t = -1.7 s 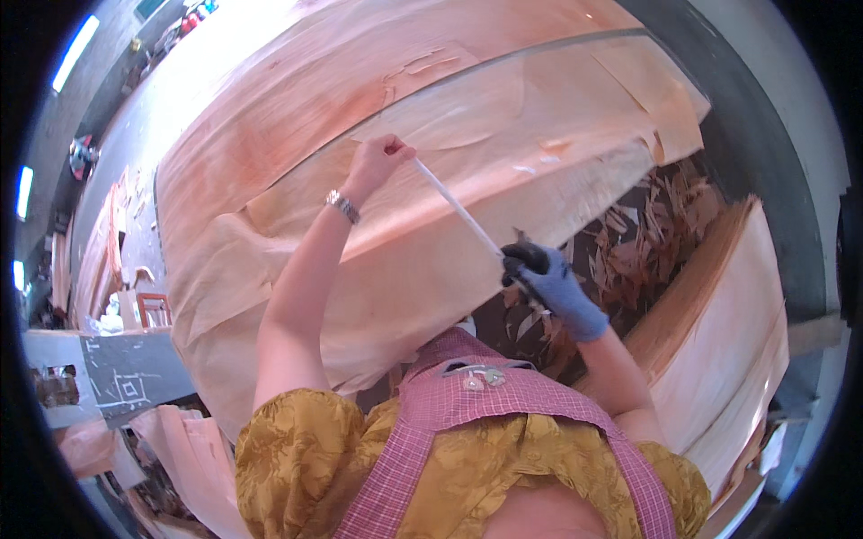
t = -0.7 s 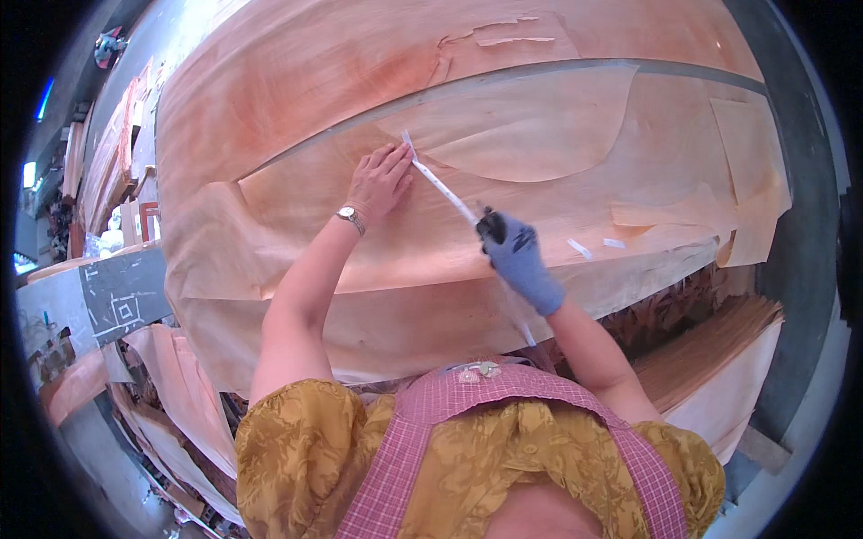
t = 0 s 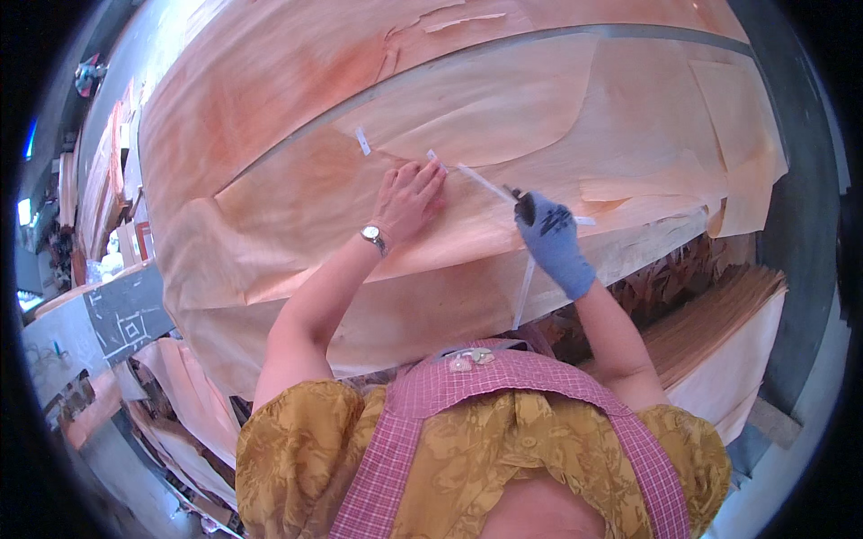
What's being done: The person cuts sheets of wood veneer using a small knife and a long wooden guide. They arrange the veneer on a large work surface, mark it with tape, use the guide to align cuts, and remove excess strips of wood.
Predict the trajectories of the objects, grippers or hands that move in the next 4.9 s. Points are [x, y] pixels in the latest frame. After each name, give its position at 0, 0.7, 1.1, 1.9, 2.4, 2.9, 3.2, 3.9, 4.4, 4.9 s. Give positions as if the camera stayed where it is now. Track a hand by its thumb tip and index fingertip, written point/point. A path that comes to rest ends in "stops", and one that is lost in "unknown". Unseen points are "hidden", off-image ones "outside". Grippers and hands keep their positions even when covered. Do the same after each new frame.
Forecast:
white veneer tape strip: [491, 187] [584, 242] [585, 224] [610, 171] [608, 189] [685, 213] [628, 370] outside outside [257, 412]
small knife: [516, 197] [600, 138] [601, 122] [624, 73] [594, 79] [714, 218] [671, 429] outside outside [413, 503]
left hand: [438, 199]/[443, 170] [521, 191]/[527, 158] [575, 152]/[578, 125] [593, 89]/[598, 64] [588, 116]/[594, 87] [583, 122]/[585, 93] [547, 108]/[551, 91] [292, 361]/[296, 357] [283, 379]/[290, 379] [244, 359]/[241, 348]
right hand: [518, 212]/[524, 212] [591, 159]/[592, 164] [595, 137]/[596, 142] [610, 80]/[606, 86] [588, 95]/[596, 99] [687, 222]/[679, 218] [658, 417]/[660, 411] outside outside [409, 504]/[413, 504]

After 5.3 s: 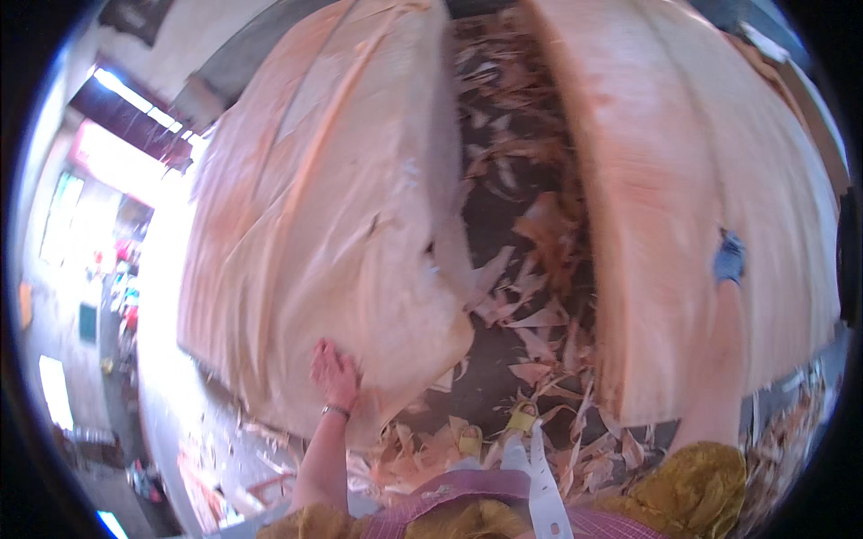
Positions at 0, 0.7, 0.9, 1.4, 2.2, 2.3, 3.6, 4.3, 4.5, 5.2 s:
patched wood veneer sheet: [351, 216] [351, 216] [351, 216] [314, 282] [234, 321] [226, 331] [396, 290] [424, 292] [425, 295] [404, 335]
long wooden guide stick: [707, 128] [639, 88] [593, 127] [337, 342] [348, 404] [349, 400] hidden hidden hidden [481, 491]
left hand: [338, 360]/[320, 342] [349, 358]/[332, 338] [324, 365]/[305, 347] [243, 374]/[249, 381] [161, 369]/[168, 368] [160, 370]/[168, 370] [528, 420]/[534, 415] [540, 445]/[547, 435] [549, 447]/[551, 440] [503, 464]/[504, 449]
right hand: [718, 249]/[716, 236] [665, 196]/[665, 207] [606, 260]/[604, 265] [449, 454]/[452, 457] [433, 474]/[432, 472] [436, 474]/[435, 473] [432, 454]/[439, 447] [457, 460]/[457, 457] [466, 467]/[470, 463] [488, 470]/[496, 467]

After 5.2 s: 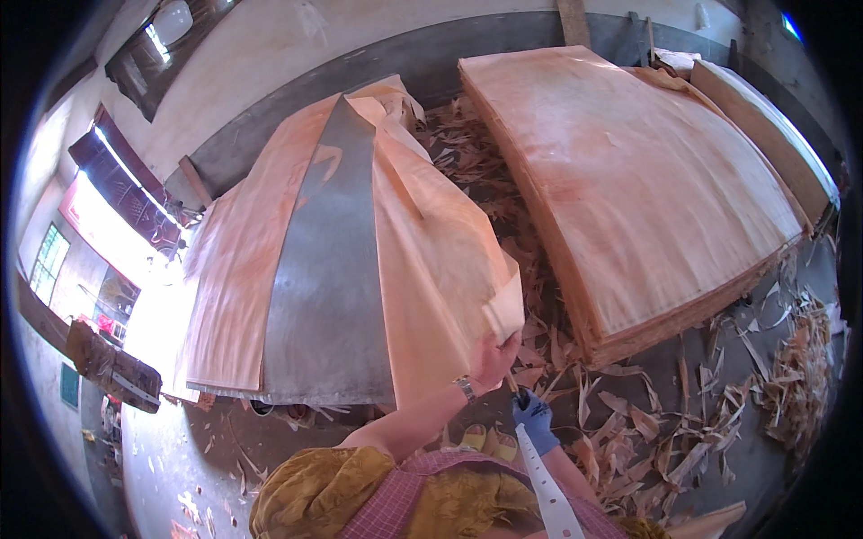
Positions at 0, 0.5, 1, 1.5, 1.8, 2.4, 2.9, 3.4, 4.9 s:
patched wood veneer sheet: [438, 249] [410, 237] [384, 248] [379, 270] [365, 280] [373, 285] [413, 263] [410, 260] [403, 254]
long wooden guide stick: [512, 384] [493, 264] [466, 251] [481, 250] [505, 219] [483, 263] [496, 254] [512, 214] [481, 235]
left hand: [517, 334]/[515, 329] [442, 358]/[443, 356] [415, 375]/[416, 369] [363, 371]/[362, 366] [306, 372]/[306, 366] [329, 359]/[326, 351] [459, 356]/[456, 341] [460, 371]/[458, 359] [449, 391]/[448, 377]
right hand: [515, 400]/[521, 399] [545, 346]/[548, 354] [531, 378]/[534, 387] [557, 376]/[559, 378] [600, 339]/[606, 338] [563, 394]/[568, 389] [567, 373]/[572, 370] [603, 328]/[608, 325] [562, 337]/[566, 334]

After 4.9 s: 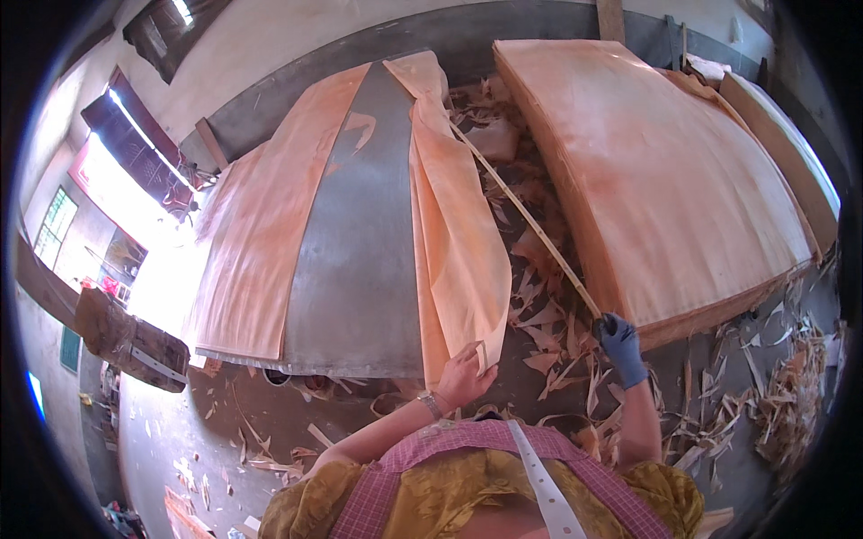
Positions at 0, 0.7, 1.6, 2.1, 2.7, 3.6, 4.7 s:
patched wood veneer sheet: [458, 229] [453, 235] [484, 259] [467, 258] [506, 258] [667, 177] [690, 154]
long wooden guide stick: [529, 218] [495, 200] hidden hidden hidden hidden hidden
left hand: [494, 369]/[494, 355] [488, 374]/[489, 361] [533, 374]/[536, 361] [542, 356]/[543, 338] [511, 338]/[513, 323] [541, 307]/[559, 324] [648, 246]/[646, 247]
right hand: [598, 323]/[600, 321] [543, 355]/[541, 360] [468, 355]/[464, 349] [492, 357]/[488, 348] [558, 350]/[552, 334] [772, 213]/[767, 205] [775, 210]/[777, 208]

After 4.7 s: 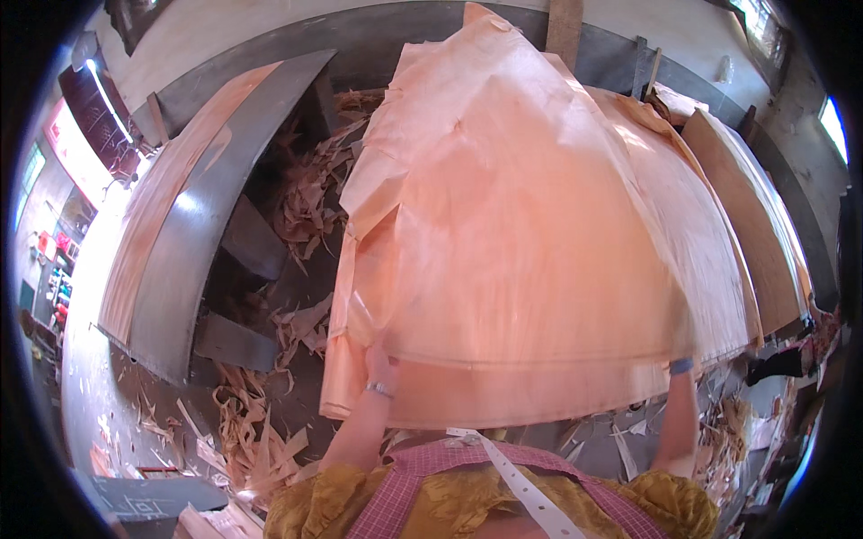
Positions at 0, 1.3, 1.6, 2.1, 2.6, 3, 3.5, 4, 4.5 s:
patched wood veneer sheet: [506, 216] [520, 221] [522, 223] [495, 217] [481, 213] [506, 210] [503, 220] [509, 232] [516, 242]
left hand: [382, 334]/[385, 333] [362, 320]/[368, 326] [358, 317]/[366, 315] [338, 326]/[344, 322] [336, 335]/[344, 329] [342, 355]/[347, 353] [337, 350]/[344, 351] [343, 361]/[351, 358] [357, 390]/[363, 395]
right hand: [672, 315]/[678, 309] [649, 346]/[658, 338] [641, 336]/[640, 345] [614, 332]/[615, 348] [597, 349]/[598, 364] [651, 359]/[647, 370] [672, 336]/[668, 340] [673, 339]/[670, 348] [685, 350]/[682, 354]

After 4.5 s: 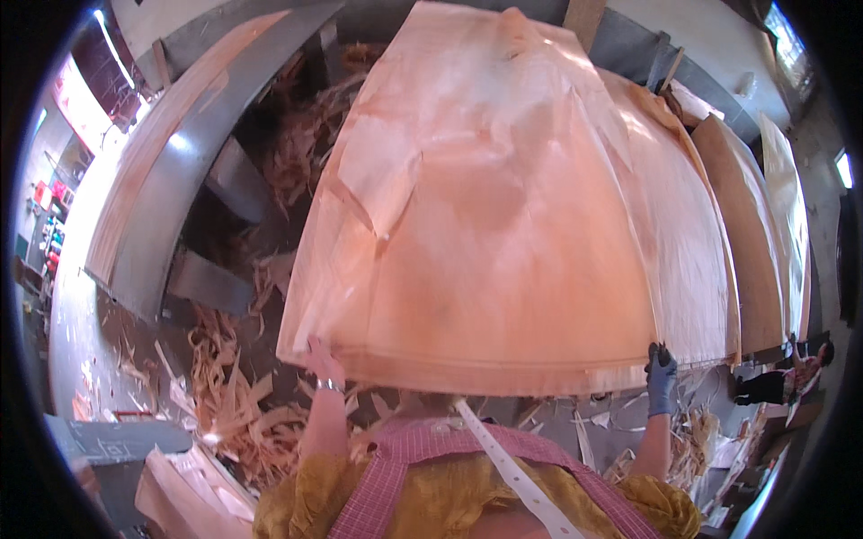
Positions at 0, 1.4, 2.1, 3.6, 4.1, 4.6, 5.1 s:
patched wood veneer sheet: [485, 202] [465, 292] [448, 300] [459, 308] [446, 305] stops
left hand: [310, 334]/[316, 341] [312, 341]/[308, 346] [333, 361]/[329, 366] [348, 368]/[344, 373] [351, 368]/[349, 373] [317, 355]/[325, 367] [307, 356]/[311, 364]
right hand: [654, 349]/[650, 353] [661, 370]/[659, 373] [606, 382]/[617, 375] [628, 389]/[639, 385] [608, 386]/[620, 379] stops

